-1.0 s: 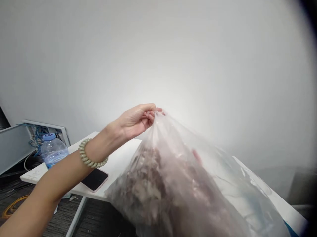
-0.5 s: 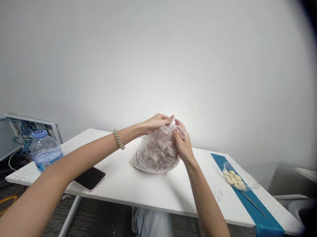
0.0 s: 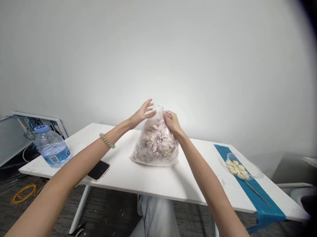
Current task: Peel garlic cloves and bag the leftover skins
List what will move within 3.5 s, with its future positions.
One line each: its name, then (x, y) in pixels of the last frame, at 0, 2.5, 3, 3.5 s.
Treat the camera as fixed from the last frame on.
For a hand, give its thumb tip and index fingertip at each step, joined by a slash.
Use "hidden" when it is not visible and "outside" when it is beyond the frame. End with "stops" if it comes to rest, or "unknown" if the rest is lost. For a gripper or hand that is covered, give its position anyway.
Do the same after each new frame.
clear plastic bag of garlic skins: (156, 140) (169, 148) (173, 155) (179, 132)
left hand: (159, 112)/(158, 103) (163, 111)/(160, 114) (166, 99)/(160, 116) (152, 105)/(156, 102)
right hand: (162, 111)/(163, 118) (164, 179)/(154, 187) unknown

